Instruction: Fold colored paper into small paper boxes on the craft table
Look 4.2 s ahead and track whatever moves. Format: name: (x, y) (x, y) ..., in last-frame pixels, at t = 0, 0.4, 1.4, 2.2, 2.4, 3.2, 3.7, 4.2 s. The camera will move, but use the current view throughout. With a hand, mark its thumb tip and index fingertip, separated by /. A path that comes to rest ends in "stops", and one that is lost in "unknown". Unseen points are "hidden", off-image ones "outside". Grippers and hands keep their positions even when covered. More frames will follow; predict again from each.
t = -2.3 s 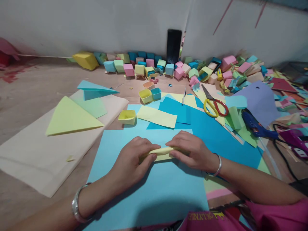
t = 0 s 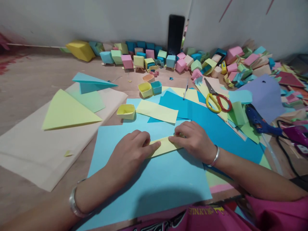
left hand: (151, 147)/(159, 145) (148, 149)/(150, 153) (158, 154)/(164, 140) (149, 160)/(137, 163) (156, 158)/(146, 150) (153, 147)/(151, 151) (155, 145)/(149, 151) (153, 144)/(144, 150)
right hand: (174, 138)/(171, 140) (173, 142)/(168, 141) (179, 140)/(174, 134) (178, 143)/(176, 142) (178, 143)/(176, 142) (174, 143)/(179, 145) (176, 143)/(182, 145) (179, 141)/(184, 145)

